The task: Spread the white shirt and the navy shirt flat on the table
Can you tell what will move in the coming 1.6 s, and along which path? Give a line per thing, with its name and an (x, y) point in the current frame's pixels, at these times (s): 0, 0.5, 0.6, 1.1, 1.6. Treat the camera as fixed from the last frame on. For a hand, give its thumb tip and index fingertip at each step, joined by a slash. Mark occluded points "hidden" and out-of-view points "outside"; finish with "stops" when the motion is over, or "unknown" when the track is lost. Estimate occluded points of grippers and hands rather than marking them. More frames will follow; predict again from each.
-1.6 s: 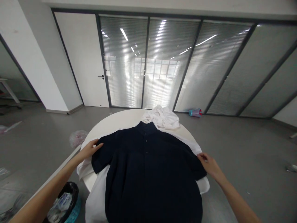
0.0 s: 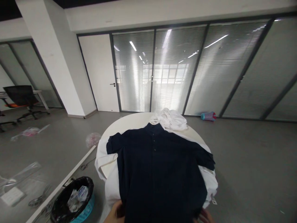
navy shirt: (160, 173) (159, 174) (159, 174) (157, 167) (153, 156)
left hand: (131, 221)/(133, 206) (114, 201)/(115, 197) (108, 199)/(109, 199) (120, 157)/(123, 156) (157, 152)/(158, 141)

